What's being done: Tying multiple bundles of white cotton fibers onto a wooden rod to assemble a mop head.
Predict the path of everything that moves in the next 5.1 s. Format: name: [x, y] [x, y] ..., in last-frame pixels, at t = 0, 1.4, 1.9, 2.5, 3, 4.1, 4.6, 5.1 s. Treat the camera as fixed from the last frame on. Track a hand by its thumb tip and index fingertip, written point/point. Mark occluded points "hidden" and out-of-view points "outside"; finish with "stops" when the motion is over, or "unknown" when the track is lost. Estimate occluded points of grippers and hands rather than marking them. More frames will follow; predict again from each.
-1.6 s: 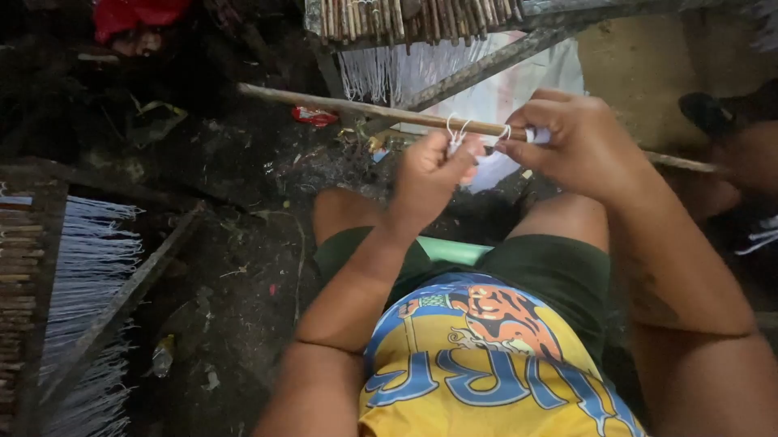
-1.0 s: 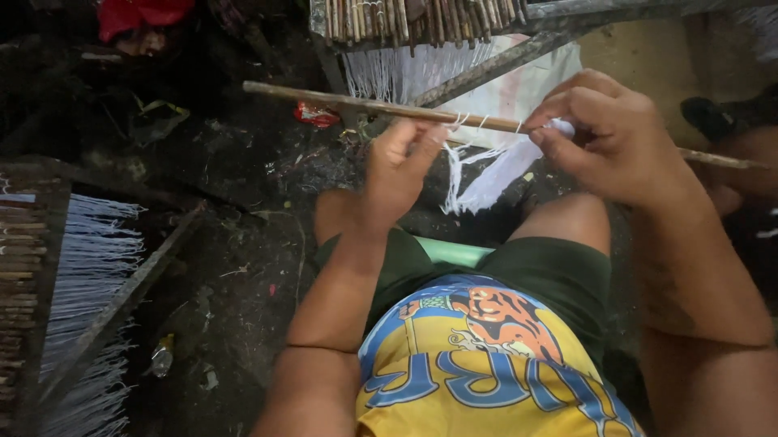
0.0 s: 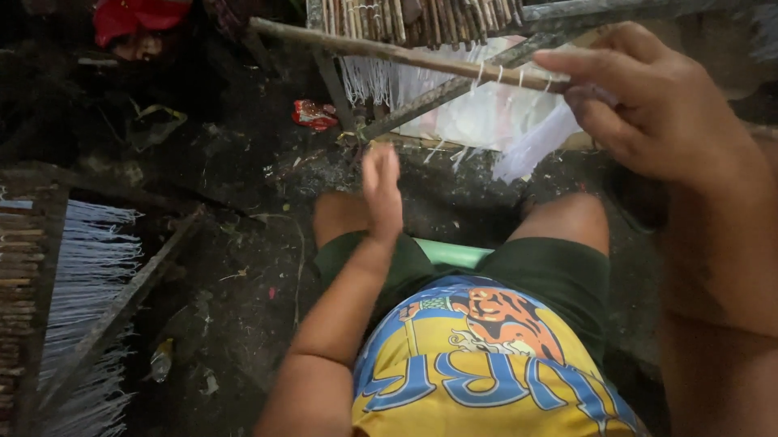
wooden rod: [535, 80] [503, 134] [506, 124] [535, 97] [537, 35] [501, 81] [495, 87] [496, 103]
bundle of white cotton strings: [541, 140] [522, 176] [520, 159] [554, 158] [563, 116] [514, 122] [522, 122] [515, 153]
left hand: [388, 158]/[389, 146] [363, 104]/[363, 115] [368, 109]/[366, 108] [378, 120]/[383, 141] [396, 181]/[395, 184] [491, 115]/[493, 103] [502, 123]/[506, 109] [504, 130]/[508, 121]
right hand: [580, 97]/[545, 55] [540, 151]/[535, 134] [541, 142]/[544, 126] [580, 105]/[574, 85] [592, 33]/[579, 35] [545, 101]/[527, 74] [542, 102]/[525, 88] [518, 128]/[530, 118]

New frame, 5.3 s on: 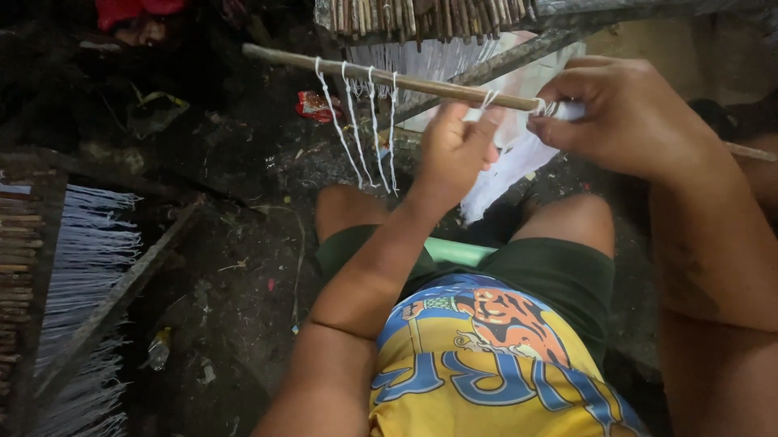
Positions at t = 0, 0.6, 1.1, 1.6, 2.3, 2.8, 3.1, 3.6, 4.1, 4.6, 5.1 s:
wooden rod: [511, 101] [510, 96] [498, 99] [486, 106] [499, 98] outside [525, 52] [465, 100] [429, 86] [415, 80] [410, 85]
bundle of white cotton strings: [517, 163] [520, 138] [518, 140] [511, 143] [506, 131] [565, 105] [555, 113] [516, 146] [530, 141] [524, 135] [520, 146]
left hand: [496, 113]/[495, 107] [470, 112]/[475, 111] [455, 107]/[473, 123] [441, 115]/[435, 122] [410, 104]/[407, 103] [418, 165]/[421, 179] [482, 155]/[482, 163] [435, 99]/[452, 82] [505, 121]/[513, 122] [513, 126]/[508, 112] [478, 109]/[484, 92]
right hand: [534, 125]/[543, 112] [568, 101]/[561, 92] [557, 106]/[539, 96] [529, 118]/[502, 100] [540, 108]/[520, 93] [625, 18]/outside [582, 62]/[555, 45] [552, 121]/[551, 113] [569, 116]/[554, 86] [568, 116]/[556, 92] [563, 113]/[540, 98]

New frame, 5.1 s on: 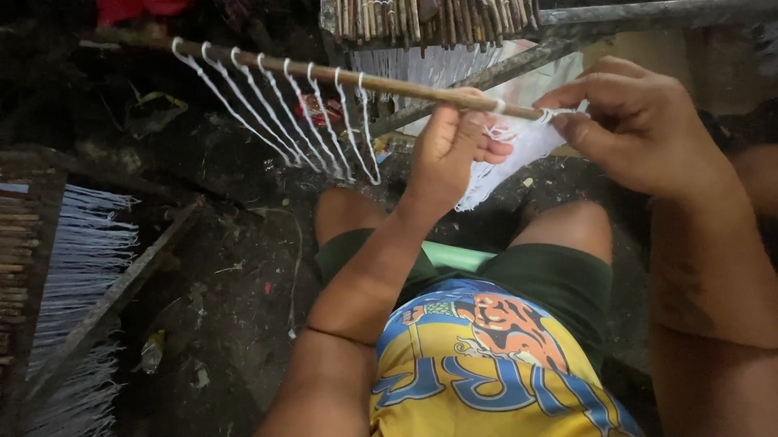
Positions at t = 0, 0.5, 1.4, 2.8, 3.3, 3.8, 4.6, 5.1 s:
wooden rod: [413, 90] [402, 79] [410, 89] [416, 91] [412, 85] [397, 84] [417, 88] [439, 82]
bundle of white cotton strings: [520, 152] [535, 159] [525, 166] [525, 158] [521, 157] [515, 155] [517, 158] [528, 156]
left hand: [479, 115]/[485, 98] [521, 140]/[528, 140] [499, 130]/[496, 135] [479, 129]/[477, 97] [441, 107]/[449, 111] [444, 112]/[450, 125] [389, 113]/[384, 110] [402, 105]/[410, 131]
right hand: [563, 120]/[541, 105] [543, 134]/[547, 125] [534, 143]/[535, 113] [551, 119]/[528, 83] [549, 120]/[523, 93] [540, 123]/[517, 101] [540, 117]/[532, 99] [550, 109]/[542, 88]

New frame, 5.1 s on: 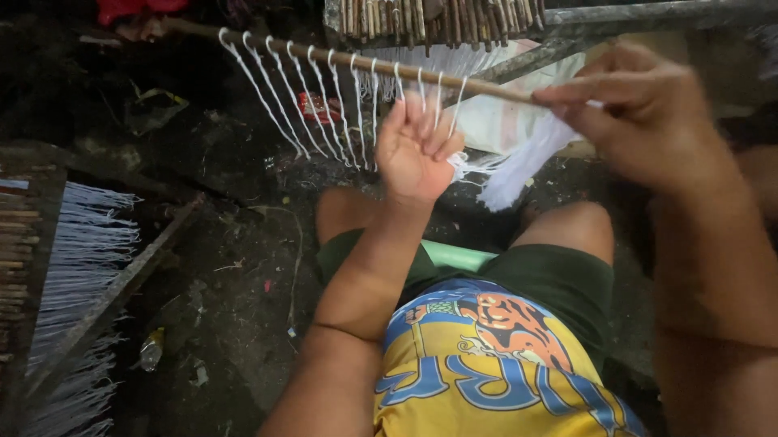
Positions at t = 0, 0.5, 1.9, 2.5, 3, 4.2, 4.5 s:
wooden rod: [444, 80] [457, 26] [379, 79] [369, 73] [371, 62] [366, 76] [374, 80]
bundle of white cotton strings: [532, 155] [554, 114] [512, 157] [521, 146] [529, 138] [516, 157] [532, 160]
left hand: [406, 104]/[413, 129] [392, 168]/[397, 181] [468, 111]/[478, 98] [528, 137]/[510, 142] [517, 138]/[518, 128] [463, 118]/[456, 102] [463, 121]/[467, 118]
right hand: [555, 109]/[547, 87] [581, 36]/[576, 26] [562, 122]/[546, 90] [545, 121]/[606, 139] [546, 114]/[528, 88] [537, 130]/[546, 122] [534, 115]/[560, 130]

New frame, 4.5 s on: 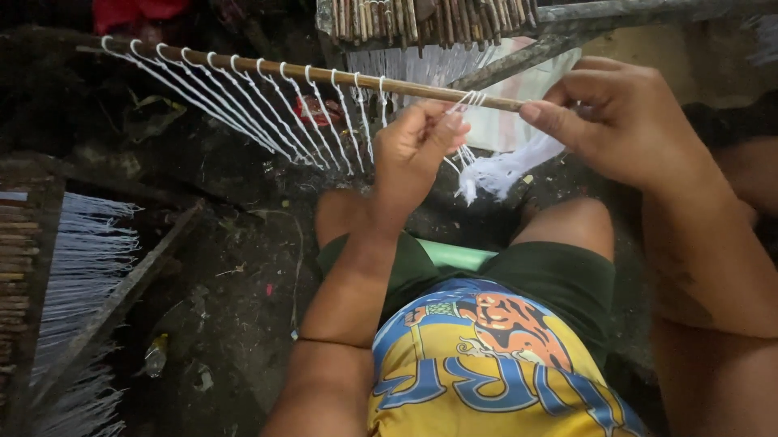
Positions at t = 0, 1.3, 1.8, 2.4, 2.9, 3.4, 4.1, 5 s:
wooden rod: [365, 81] [372, 51] [361, 55] [361, 63] [400, 61] outside [362, 74] [338, 68]
bundle of white cotton strings: [525, 158] [527, 151] [521, 156] [515, 144] [523, 141] [555, 113] [513, 154] [523, 149]
left hand: [455, 121]/[459, 117] [455, 98]/[457, 92] [432, 94]/[440, 116] [403, 100]/[401, 101] [411, 108]/[416, 124] [417, 179]/[418, 185] [465, 98]/[485, 90] [518, 142]/[516, 131]
right hand: [525, 113]/[553, 127] [553, 106]/[532, 78] [544, 113]/[518, 81] [536, 116]/[517, 88] [551, 96]/[546, 74] [604, 18]/[599, 2] [566, 119]/[577, 86] [576, 116]/[539, 113]

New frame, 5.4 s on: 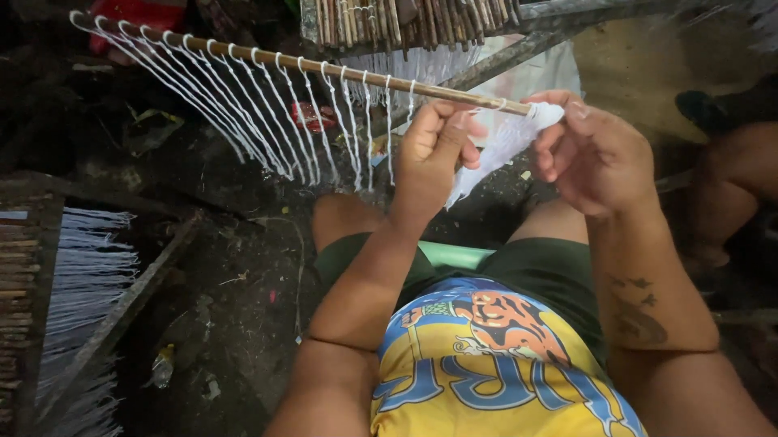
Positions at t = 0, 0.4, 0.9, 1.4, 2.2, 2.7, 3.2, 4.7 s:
wooden rod: [328, 69] [326, 73] [334, 83] [329, 82] [333, 84] [311, 93] [309, 81] [342, 40]
bundle of white cotton strings: [504, 146] [519, 134] [517, 144] [518, 137] [523, 148] [513, 149] [510, 153] [525, 142]
left hand: [462, 118]/[471, 118] [524, 143]/[520, 132] [507, 133]/[512, 104] [480, 116]/[486, 104] [518, 134]/[511, 138] [498, 144]/[496, 114] [453, 130]/[456, 148] [436, 135]/[438, 163]
right hand: [570, 108]/[530, 103] [569, 114]/[521, 103] [575, 112]/[539, 109] [580, 115]/[544, 116] [582, 120]/[553, 108] [582, 122]/[557, 152] [575, 123]/[551, 148] [616, 80]/[572, 97]

